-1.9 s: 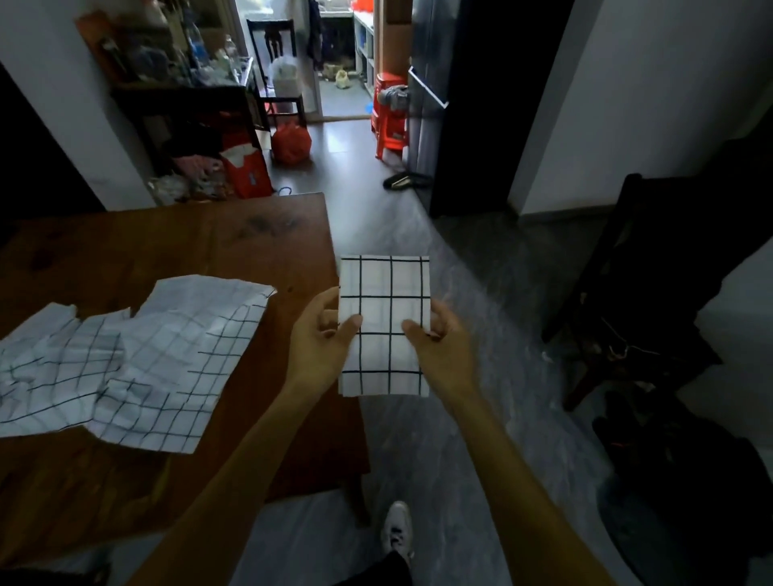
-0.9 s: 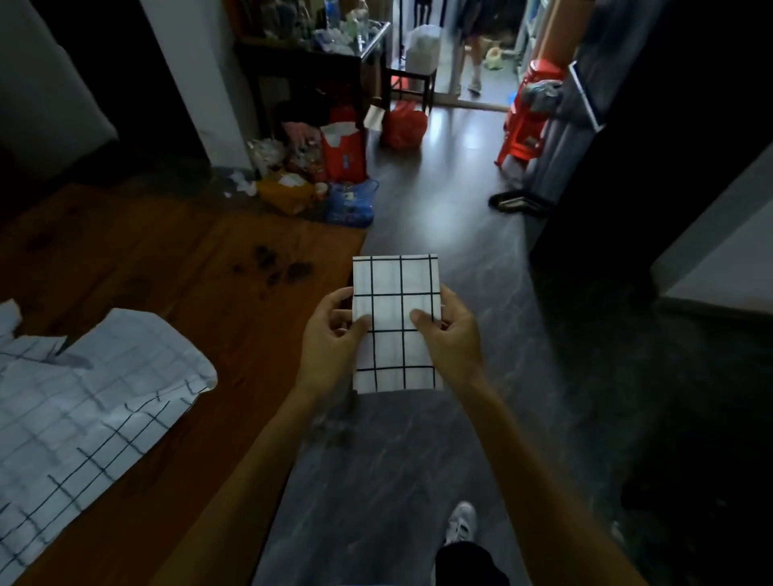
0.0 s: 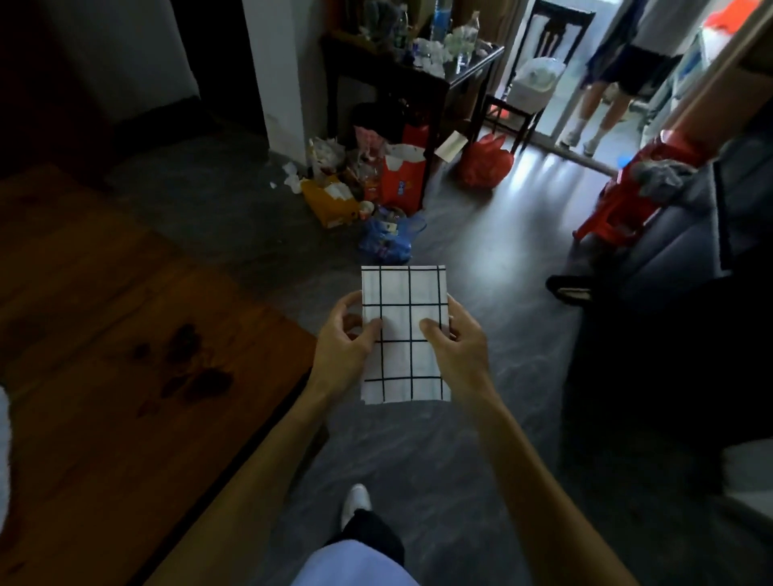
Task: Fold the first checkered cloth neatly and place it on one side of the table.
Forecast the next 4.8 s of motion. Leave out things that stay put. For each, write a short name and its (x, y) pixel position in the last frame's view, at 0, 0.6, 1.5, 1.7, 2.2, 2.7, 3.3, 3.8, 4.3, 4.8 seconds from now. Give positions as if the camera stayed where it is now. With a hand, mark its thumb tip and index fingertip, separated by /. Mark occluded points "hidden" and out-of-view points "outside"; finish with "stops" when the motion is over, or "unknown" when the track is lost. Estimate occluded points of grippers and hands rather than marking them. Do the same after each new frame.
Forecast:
folded white checkered cloth: (406, 335) (347, 234) (223, 303) (214, 329) (205, 336) stops
left hand: (382, 315)/(362, 288) (332, 202)/(311, 192) (202, 280)/(180, 285) (190, 316)/(171, 321) (194, 314)/(185, 334) (230, 217)/(217, 270) (600, 379)/(637, 524) unknown
right hand: (422, 320)/(427, 293) (368, 200)/(369, 177) (212, 251)/(186, 246) (190, 280)/(169, 281) (181, 271)/(157, 279) (190, 190)/(156, 214) (524, 349)/(501, 429) unknown

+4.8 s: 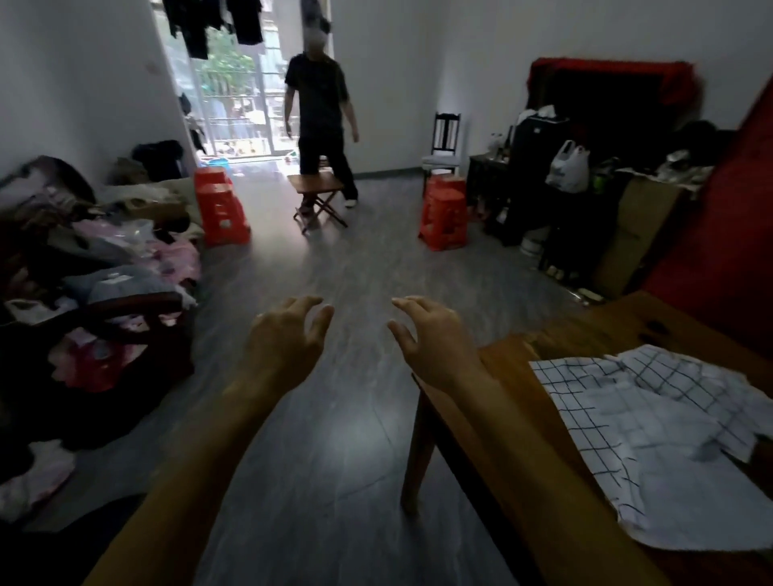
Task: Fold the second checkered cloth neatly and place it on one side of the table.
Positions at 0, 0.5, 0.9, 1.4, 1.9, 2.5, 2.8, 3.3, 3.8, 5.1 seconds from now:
white checkered cloth: (698, 389) (698, 389) (698, 389) (698, 389) (698, 389) (698, 389) (698, 389) (698, 389) (698, 389) (682, 346)
left hand: (328, 307)/(319, 298) (334, 222)/(333, 221) (379, 195)/(382, 196) (431, 180)/(435, 181) (480, 181)/(489, 184) (592, 206)/(603, 213) (628, 242)/(642, 249) (683, 300)/(698, 311) (679, 345)/(698, 358) (721, 338)/(722, 327)
right hand: (390, 320)/(396, 298) (374, 248)/(385, 241) (410, 212)/(419, 210) (452, 197)/(462, 197) (494, 190)/(507, 192) (598, 222)/(614, 225) (629, 262)/(645, 268) (661, 314)/(681, 326) (649, 355)/(662, 374) (720, 328)/(737, 324)

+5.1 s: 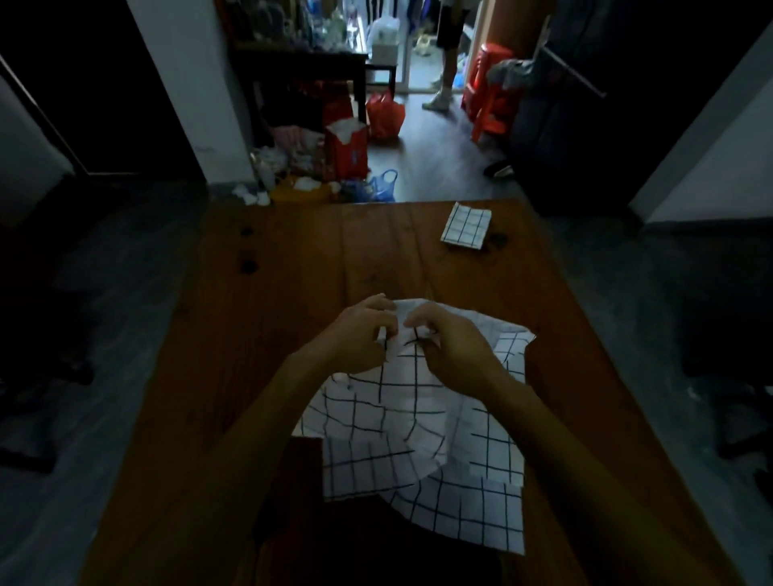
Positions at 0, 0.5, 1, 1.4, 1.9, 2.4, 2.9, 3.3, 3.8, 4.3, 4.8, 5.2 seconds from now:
white checkered cloth: (380, 399) (399, 305) (401, 289) (408, 365) (465, 507) outside (437, 579) (442, 577) (441, 572) (439, 568) stops
left hand: (386, 351)/(397, 347) (393, 234)/(387, 221) (360, 262)/(369, 233) (366, 396)/(364, 380) outside outside (387, 544)/(391, 523) (399, 533)/(400, 504) (444, 574)/(420, 523) (445, 584)/(421, 533) outside/(431, 542) outside/(398, 539)
right hand: (421, 337)/(406, 325) (474, 206)/(458, 172) (511, 252)/(502, 231) (513, 391)/(518, 381) outside outside (499, 513)/(502, 500) (488, 527)/(484, 491) outside/(467, 539) outside/(463, 548) outside/(450, 553) outside/(500, 542)

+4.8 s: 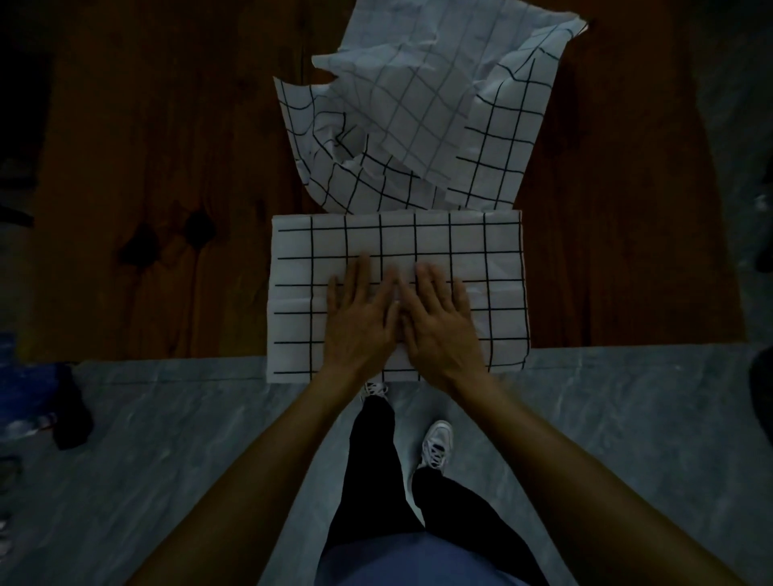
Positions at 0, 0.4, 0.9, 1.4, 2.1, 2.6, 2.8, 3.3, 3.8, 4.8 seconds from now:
white checkered cloth: (399, 296) (398, 296) (398, 292) (399, 297) (403, 295) (395, 290) (395, 290) (395, 288) (397, 291) (467, 321)
left hand: (398, 302)/(387, 264) (367, 299)/(349, 256) (359, 304)/(340, 259) (394, 370)/(376, 302) (366, 357)/(376, 307) (338, 353)/(352, 304) (385, 375)/(365, 306) (365, 368)/(354, 305) (387, 361)/(371, 302) (393, 244)/(381, 258)
right hand: (401, 315)/(407, 275) (448, 313)/(466, 269) (436, 316)/(446, 274) (414, 363)/(426, 303) (401, 361)/(395, 311) (470, 352)/(458, 305) (443, 372)/(448, 303) (410, 347)/(421, 298) (409, 354)/(401, 324) (602, 264)/(534, 207)

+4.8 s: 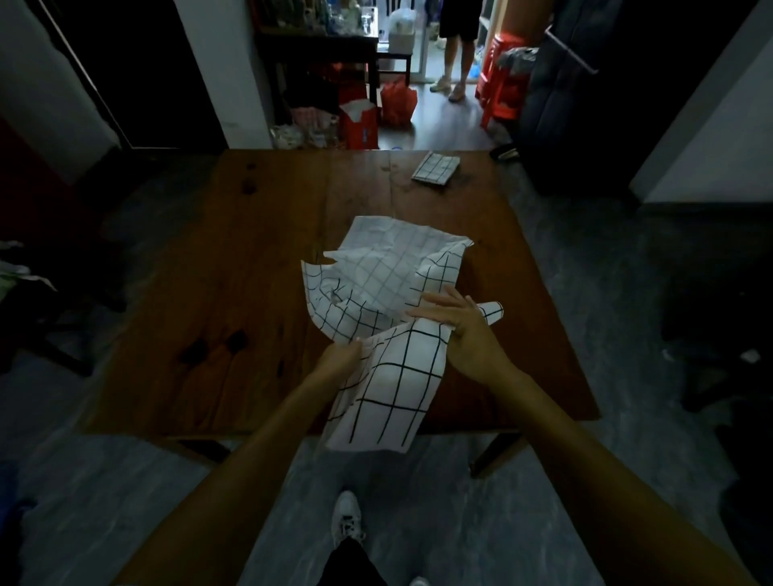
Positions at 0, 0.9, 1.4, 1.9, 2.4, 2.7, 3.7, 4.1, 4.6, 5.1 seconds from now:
white checkered cloth: (399, 377) (396, 270) (457, 261) (471, 241) (484, 221) (490, 213) (469, 207) (471, 215) (473, 215) (475, 222)
left hand: (359, 339)/(353, 351) (355, 229)/(355, 228) (451, 219)/(453, 221) (466, 210)/(469, 213) (441, 207)/(445, 210) (429, 218)/(427, 231) (448, 172)/(441, 184) (441, 175)/(431, 186) (447, 176)/(427, 187) (474, 187)/(452, 195)
right hand: (453, 336)/(410, 306) (442, 240)/(427, 231) (469, 214)/(468, 235) (493, 192)/(488, 195) (508, 168)/(506, 173) (523, 162)/(521, 163) (516, 189)/(524, 177) (523, 189)/(530, 173) (535, 193)/(540, 180) (484, 175)/(485, 159)

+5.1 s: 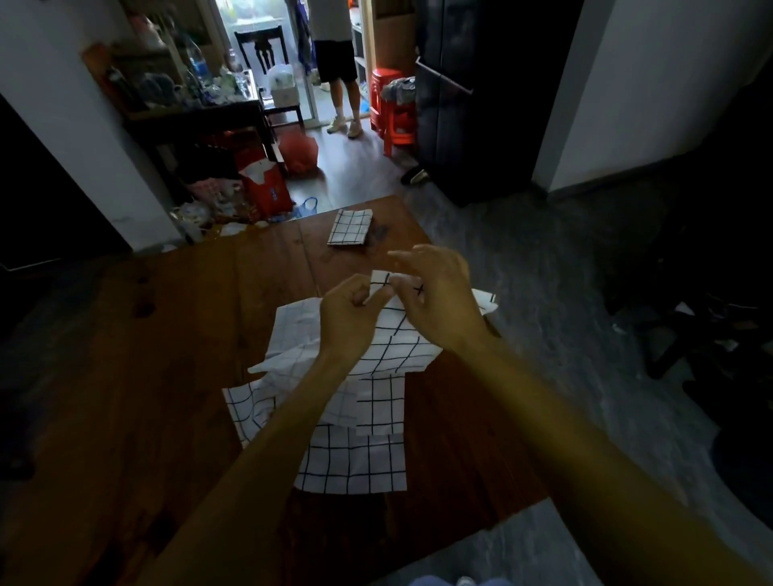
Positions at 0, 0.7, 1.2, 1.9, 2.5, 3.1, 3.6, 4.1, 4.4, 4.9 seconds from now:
white checkered cloth: (401, 329) (396, 325) (410, 318) (405, 321) (389, 322) (413, 346) (404, 337) (393, 323) (392, 319) (409, 315)
left hand: (389, 286)/(366, 307) (373, 303)/(375, 299) (375, 317)/(375, 314) (374, 312)/(378, 320) (371, 291)/(378, 302) (398, 289)/(403, 293) (378, 276)/(387, 282) (356, 263)/(362, 275) (369, 272)/(379, 285) (378, 294)/(374, 290)
right hand: (394, 275)/(391, 254) (404, 261)/(397, 263) (427, 252)/(421, 251) (426, 252)/(421, 250) (421, 275)/(406, 298) (407, 298)/(409, 307) (419, 303)/(417, 309) (437, 311)/(433, 318) (433, 307)/(431, 303) (437, 288)/(426, 291)

